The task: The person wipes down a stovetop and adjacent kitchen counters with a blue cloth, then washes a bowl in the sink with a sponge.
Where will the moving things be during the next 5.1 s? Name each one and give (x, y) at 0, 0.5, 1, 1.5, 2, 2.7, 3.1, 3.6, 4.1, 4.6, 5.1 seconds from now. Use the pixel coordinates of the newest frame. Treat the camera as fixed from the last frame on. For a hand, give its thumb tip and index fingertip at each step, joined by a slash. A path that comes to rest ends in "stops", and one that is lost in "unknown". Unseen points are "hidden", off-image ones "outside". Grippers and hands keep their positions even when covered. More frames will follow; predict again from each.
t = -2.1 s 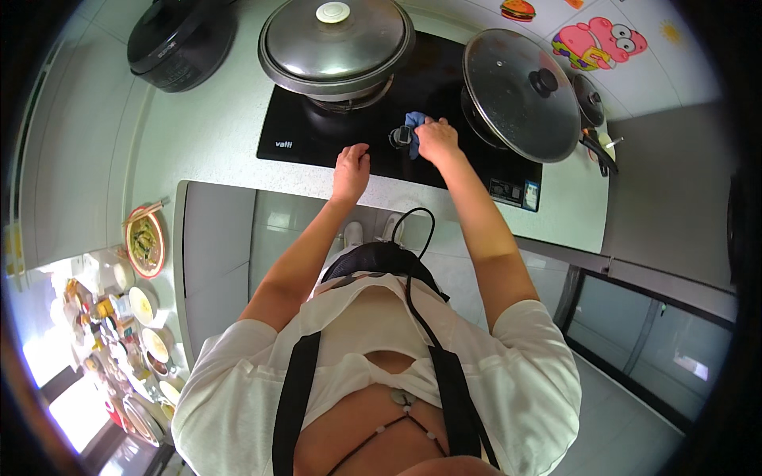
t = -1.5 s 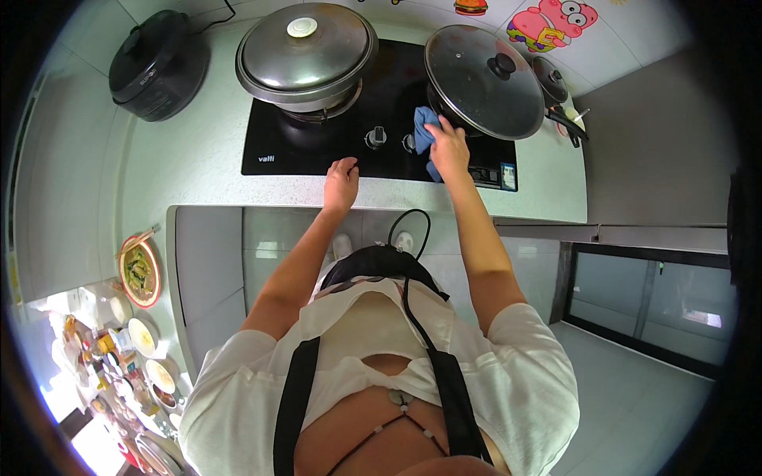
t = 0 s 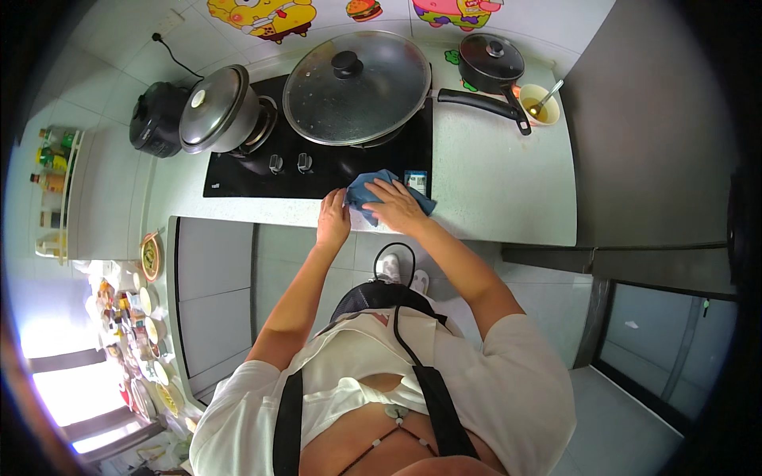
blue cloth: (371, 192) (425, 133) (431, 119) (434, 75) (420, 85) (412, 64) (405, 89) (413, 70) (419, 81) (437, 174) (439, 137)
left hand: (345, 208)/(344, 190) (380, 183)/(383, 167) (403, 182)/(402, 166) (415, 175)/(410, 159) (415, 184)/(410, 168) (427, 146)/(424, 129) (408, 163)/(403, 148) (409, 162)/(405, 148) (400, 176)/(395, 161) (395, 192)/(390, 177) (403, 190)/(398, 176)
right hand: (380, 211)/(371, 203) (432, 146)/(428, 133) (440, 136)/(438, 120) (438, 103)/(431, 89) (425, 112)/(422, 93) (410, 87)/(402, 75) (410, 91)/(398, 87) (417, 93)/(407, 82) (417, 105)/(408, 95) (462, 177)/(449, 170) (451, 147)/(448, 127)

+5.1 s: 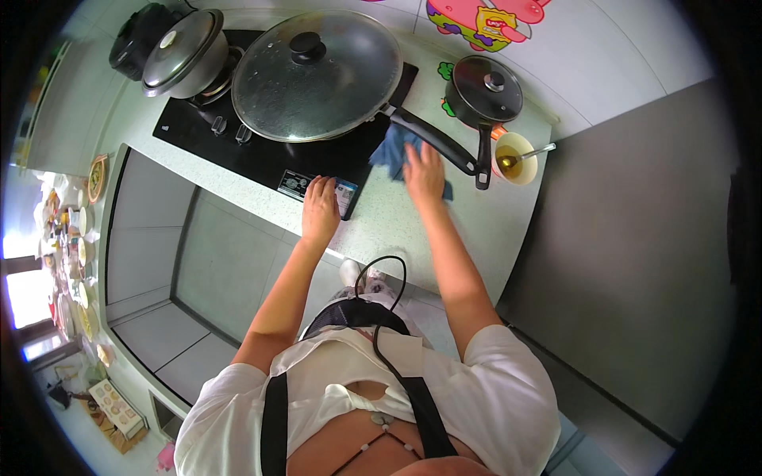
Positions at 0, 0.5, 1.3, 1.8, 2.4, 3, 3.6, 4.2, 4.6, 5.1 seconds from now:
blue cloth: (396, 150) (385, 163) (436, 205) (479, 183) (410, 247) (261, 184) (170, 152) (148, 153) (166, 92) (199, 55)
left hand: (332, 194)/(333, 178) (315, 205)/(316, 188) (333, 225)/(338, 209) (373, 213)/(379, 196) (313, 226)/(314, 210) (199, 252)/(191, 241) (153, 208)/(147, 200) (131, 164)/(129, 155) (132, 138)/(132, 128) (138, 130)/(138, 122)
right hand: (406, 165)/(411, 143) (398, 178)/(389, 164) (416, 223)/(430, 207) (471, 199)/(480, 188) (410, 264)/(414, 250) (271, 199)/(254, 186) (178, 160)/(168, 156) (161, 155)/(148, 153) (169, 101)/(166, 89) (198, 69)/(198, 57)

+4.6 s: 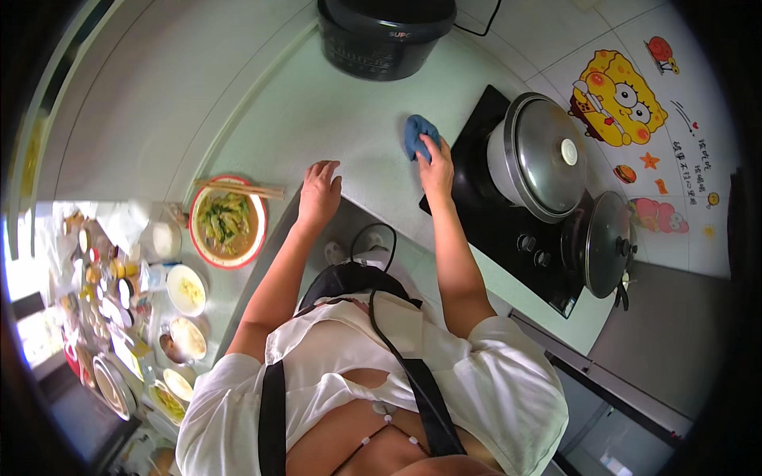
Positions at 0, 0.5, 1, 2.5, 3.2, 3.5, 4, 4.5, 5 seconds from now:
blue cloth: (419, 136) (443, 91) (390, 167) (267, 154) (384, 214) (340, 220) (310, 228) (296, 231) (301, 224)
left hand: (336, 179)/(336, 162) (334, 162)/(334, 147) (348, 160)/(348, 144) (235, 229)/(226, 216) (238, 268)/(228, 257) (235, 271)/(224, 261) (234, 251)/(230, 244) (232, 247)/(229, 240) (235, 240)/(232, 233)
right hand: (422, 152)/(426, 135) (438, 111)/(442, 95) (413, 183)/(401, 167) (292, 154)/(271, 155) (403, 223)/(387, 212) (351, 211)/(333, 203) (289, 209)/(293, 201) (276, 215)/(281, 208) (283, 208)/(284, 199)

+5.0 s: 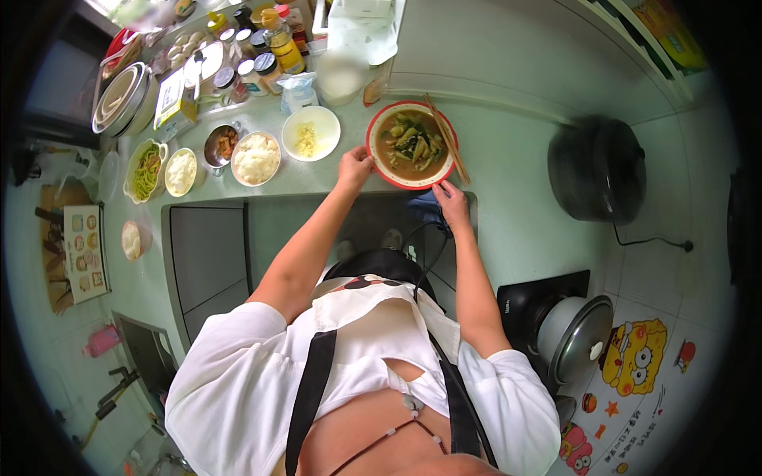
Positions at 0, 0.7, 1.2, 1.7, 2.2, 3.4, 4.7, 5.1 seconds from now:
blue cloth: (427, 207) (401, 210) (336, 206) (302, 183) (245, 196) (174, 213) (147, 270) (150, 265)
pink bowl of rice: (133, 239) (133, 239) (133, 239) (133, 239) (133, 239) (129, 224) (127, 215) (127, 215)
left hand: (373, 155)/(375, 148) (325, 180)/(328, 175) (276, 225)/(279, 218) (224, 254)/(227, 247) (207, 270)/(209, 263) (148, 233)/(147, 231) (137, 282)/(137, 276) (126, 261)/(127, 257)
right hand: (434, 185)/(436, 180) (411, 196)/(410, 193) (349, 201)/(348, 191) (313, 197)/(307, 174) (263, 206)/(246, 186) (188, 213)/(176, 203) (143, 241)/(142, 244) (127, 185)/(128, 184)

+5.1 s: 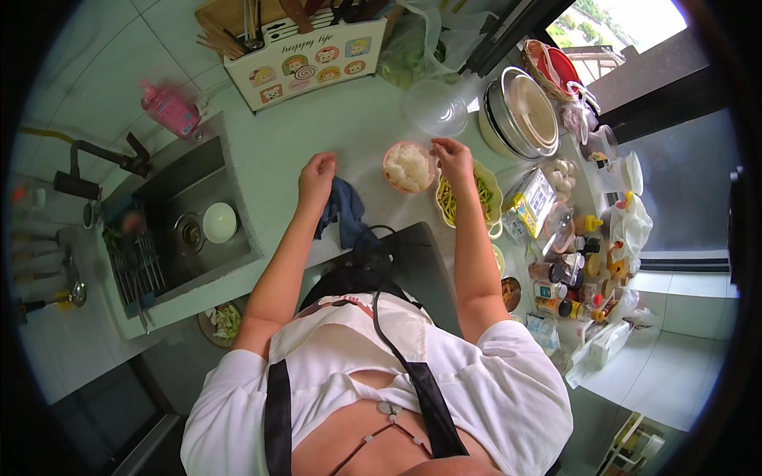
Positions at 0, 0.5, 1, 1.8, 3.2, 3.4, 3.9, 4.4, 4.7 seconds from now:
blue cloth: (345, 212) (345, 212) (345, 212) (345, 212) (226, 258) (225, 262) (383, 218) (271, 256) (213, 282)
clear round plastic lid: (435, 109) (437, 112) (449, 102) (549, 114) stops
left hand: (332, 161)/(335, 156) (363, 141)/(361, 133) (374, 137)/(374, 131) (373, 150)/(371, 142) (210, 298)/(210, 293) (205, 294)/(206, 288) (232, 295)/(232, 289) (201, 312)/(201, 306) (167, 324)/(167, 320)
right hand: (435, 146)/(433, 141) (455, 131)/(467, 127) (481, 124)/(481, 121) (521, 128)/(522, 123) (231, 268)/(222, 248) (228, 263)/(222, 243) (382, 226)/(387, 202) (276, 268)/(271, 246) (216, 292)/(209, 271)

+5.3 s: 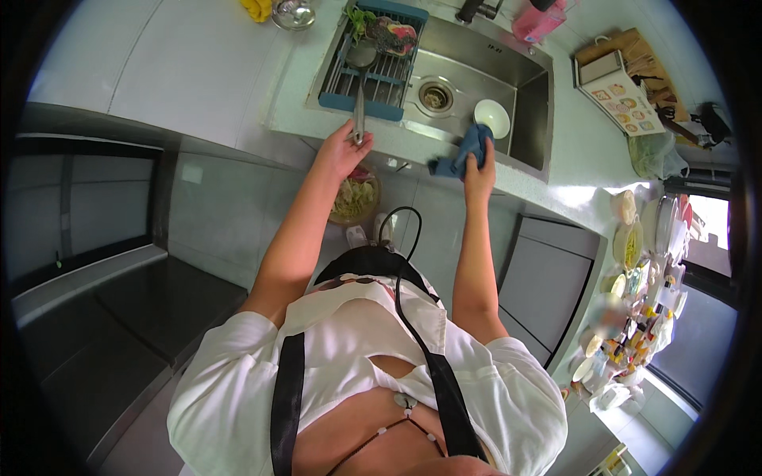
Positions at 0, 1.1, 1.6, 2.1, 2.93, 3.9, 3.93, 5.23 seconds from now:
blue cloth: (469, 151) (322, 122) (435, 152) (563, 205) (533, 132) (556, 65) (553, 65) (480, 43)
long-handled metal spatula: (361, 93) (333, 85) (335, 79) stops
left hand: (347, 121)/(356, 126) (299, 115)/(309, 116) (316, 129)/(323, 133) (438, 149)/(440, 151) (482, 114)/(482, 114) (479, 90)/(479, 88) (478, 90)/(477, 89) (433, 87)/(433, 85)
right hand: (466, 156)/(482, 139) (323, 139)/(337, 113) (435, 173)/(449, 150) (555, 219)/(567, 200) (524, 152)/(529, 135) (546, 73)/(550, 61) (544, 72)/(547, 60) (490, 51)/(475, 40)

